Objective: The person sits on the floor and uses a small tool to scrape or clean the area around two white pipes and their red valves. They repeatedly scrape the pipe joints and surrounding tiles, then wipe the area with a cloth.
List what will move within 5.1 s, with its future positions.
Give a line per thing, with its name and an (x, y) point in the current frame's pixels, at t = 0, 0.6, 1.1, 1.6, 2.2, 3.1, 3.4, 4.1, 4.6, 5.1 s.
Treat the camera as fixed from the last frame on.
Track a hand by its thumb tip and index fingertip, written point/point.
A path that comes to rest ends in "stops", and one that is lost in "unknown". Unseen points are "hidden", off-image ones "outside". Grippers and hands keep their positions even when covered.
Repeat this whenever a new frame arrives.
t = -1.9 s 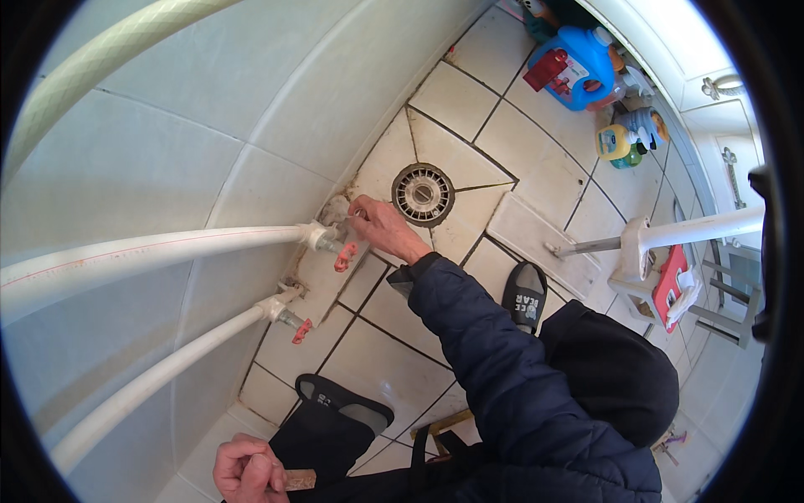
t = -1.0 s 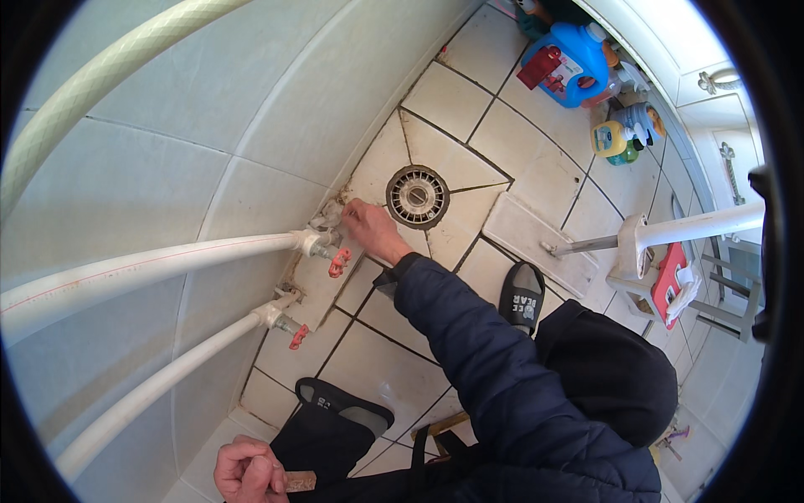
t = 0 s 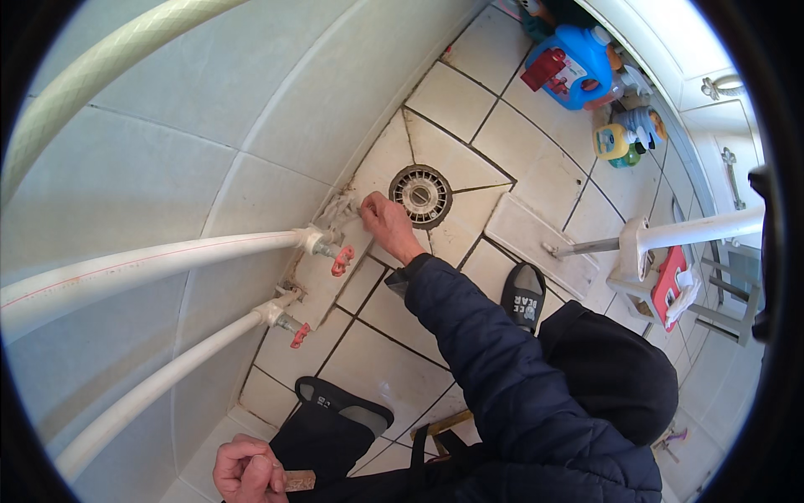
left hand: (256, 455)/(255, 452) (262, 458)/(264, 445) (261, 457)/(262, 448) (261, 457)/(262, 450) (262, 461)/(262, 458) (268, 466)/(267, 463) (269, 465)/(269, 462) (265, 460)/(266, 458) unknown
right hand: (364, 207)/(366, 207) (343, 229)/(345, 225) (353, 219)/(352, 219) (351, 220)/(349, 217) (355, 212)/(356, 209) (368, 210)/(367, 209) (354, 214)/(354, 211) (351, 215)/(351, 212) (360, 220)/(358, 221) (348, 222)/(344, 220)

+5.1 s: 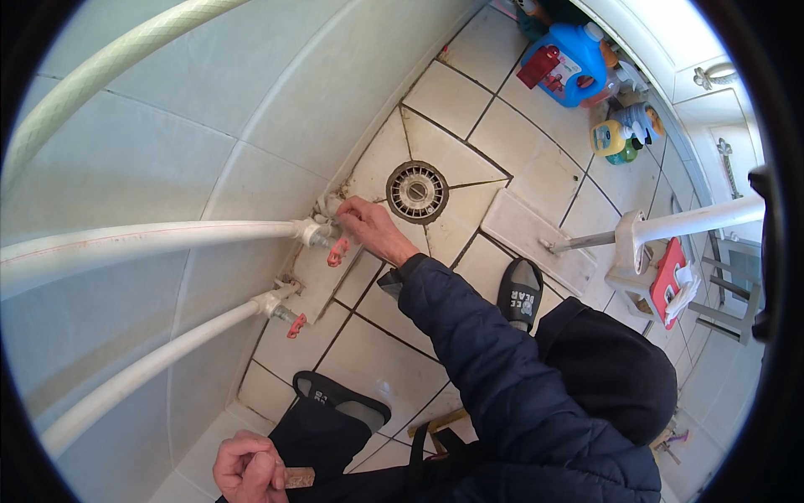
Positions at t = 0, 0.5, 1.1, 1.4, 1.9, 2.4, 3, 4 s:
right hand: (345, 217)/(342, 215) (345, 219)/(342, 220) (353, 204)/(351, 203) (346, 216)/(345, 216) (340, 217)/(339, 217) (340, 218)/(340, 213) (337, 215)/(336, 215) (366, 206)/(364, 203)

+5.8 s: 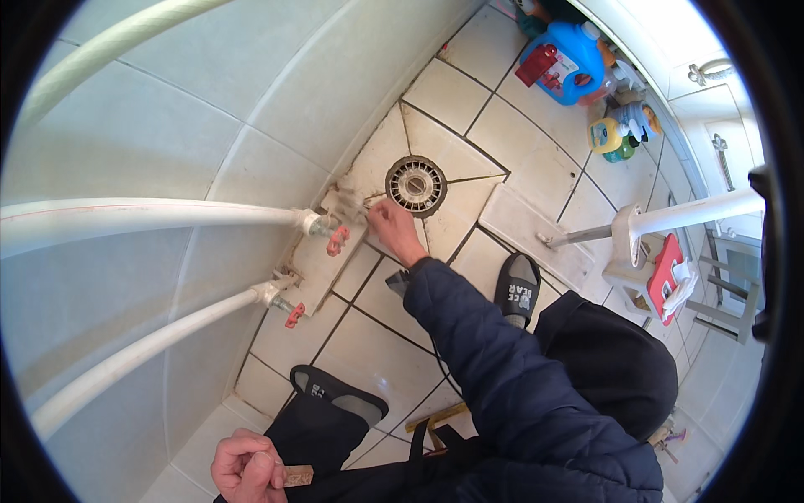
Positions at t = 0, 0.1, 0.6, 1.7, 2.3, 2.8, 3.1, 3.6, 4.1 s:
small metal scissors: (368, 210) hidden hidden (389, 188) (402, 173) (353, 308) (295, 405) (284, 400) (241, 454)
dirty white wipe cloth: (348, 205) (356, 221) (355, 209) (364, 192) (387, 178) (339, 314) (277, 396) (260, 420) (254, 422)
flat brown wooden stick: (295, 475) (294, 474) (294, 475) (294, 475) (299, 485) (295, 485) (289, 483) (280, 478) (278, 489)
left hand: (265, 455)/(263, 443) (264, 454)/(263, 443) (261, 455)/(260, 443) (264, 456)/(264, 446) (265, 462)/(265, 458) (280, 441)/(275, 418) (289, 435)/(272, 402) (254, 437)/(247, 419) (222, 452)/(243, 437)
right hand: (369, 214)/(370, 218) (374, 228)/(373, 234) (383, 220)/(382, 222) (393, 200)/(392, 190) (396, 180)/(399, 178) (349, 310)/(350, 308) (297, 409)/(300, 404) (294, 417)/(280, 386) (277, 435)/(265, 405)

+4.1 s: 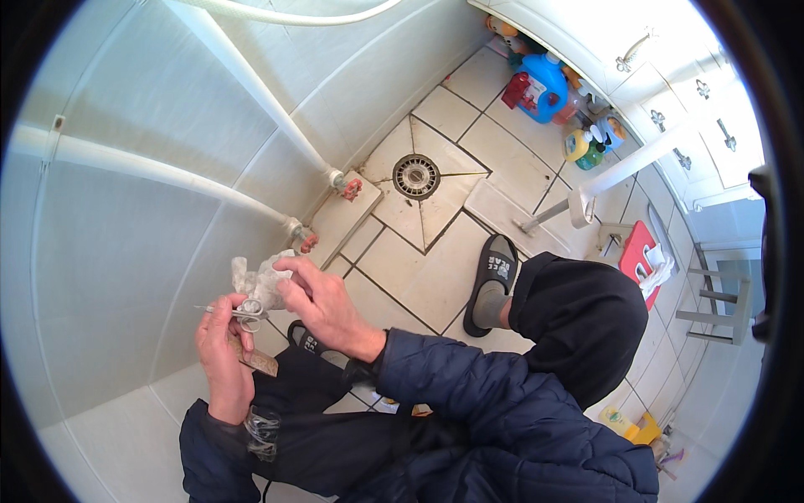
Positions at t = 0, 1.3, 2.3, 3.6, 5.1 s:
small metal scissors: (239, 312) (231, 327) (240, 320) (238, 334) (236, 332)
dirty white wipe cloth: (263, 280) (325, 239) (370, 178) (319, 216) (315, 271)
flat brown wooden stick: (258, 361) (249, 346) (256, 338) stops
left hand: (225, 299)/(246, 300) (202, 317)/(226, 319) (211, 306)/(233, 314) (212, 321)/(234, 329) (210, 318)/(232, 327)
right hand: (278, 292)/(275, 271) (341, 238)/(339, 234) (377, 196)/(377, 194) (327, 226)/(324, 222) (327, 273)/(326, 270)

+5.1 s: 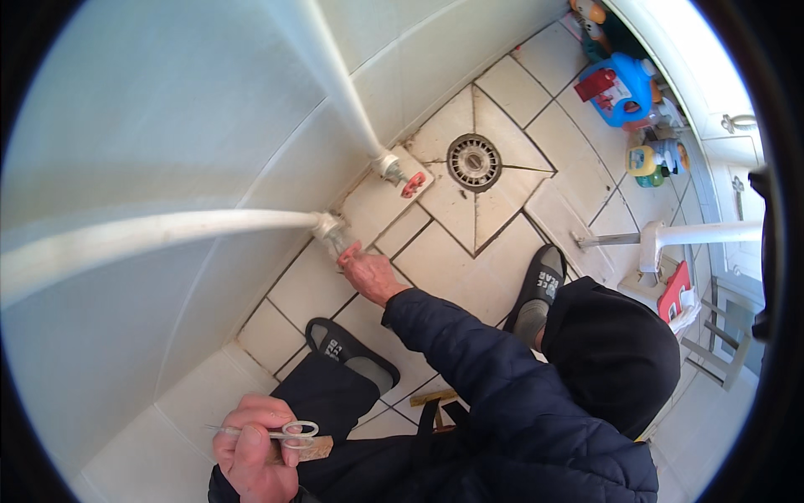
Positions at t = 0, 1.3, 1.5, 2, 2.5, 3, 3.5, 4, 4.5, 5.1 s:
small metal scissors: (281, 434) (279, 445) (278, 444) (268, 443) (260, 442) (265, 448) (265, 448) (274, 448) (281, 438) (281, 432)
dirty white wipe cloth: (339, 262) (317, 241) (337, 269) (308, 252) (311, 251) (308, 246) (331, 264) (428, 199) (407, 211) (410, 208)
flat brown wooden stick: (313, 448) (306, 456) (304, 455) (297, 452) (288, 452) (291, 455) (293, 455) (306, 457) (314, 448) (315, 443)
left hand: (242, 424)/(272, 422) (243, 438)/(270, 431) (242, 436)/(270, 431) (233, 435)/(259, 431) (227, 435)/(252, 432) (233, 439)/(257, 436) (233, 440)/(260, 437) (239, 435)/(265, 437) (245, 421)/(270, 427) (246, 416)/(270, 421)
right hand: (354, 265)/(352, 261) (334, 261)/(331, 256) (342, 284)/(339, 280) (313, 271)/(309, 260) (320, 265)/(320, 260) (314, 264)/(313, 258) (338, 280)/(337, 267) (431, 208)/(433, 206) (416, 203)/(415, 206) (408, 226)/(406, 221)

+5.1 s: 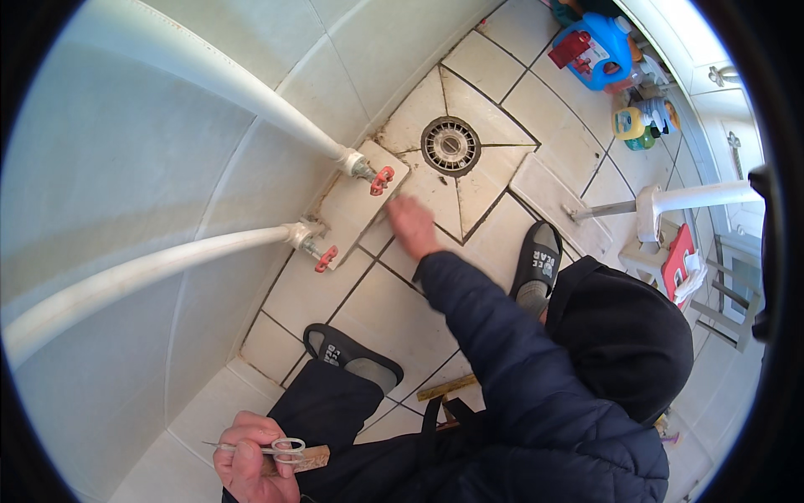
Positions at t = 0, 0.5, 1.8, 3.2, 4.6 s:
small metal scissors: (271, 450) (276, 450) (283, 437) (279, 392) (316, 463)
dirty white wipe cloth: (391, 201) (416, 176) (452, 143) (387, 130) (476, 139)
flat brown wooden stick: (305, 458) (309, 458) (320, 453) (306, 411) (355, 489)
left hand: (235, 438)/(260, 440) (239, 436)/(266, 439) (250, 423)/(274, 428) (240, 369)/(259, 380) (284, 452)/(310, 448)
right hand: (391, 220)/(389, 216) (417, 190)/(417, 187) (448, 171)/(448, 168) (396, 140)/(394, 137) (621, 221)/(604, 208)

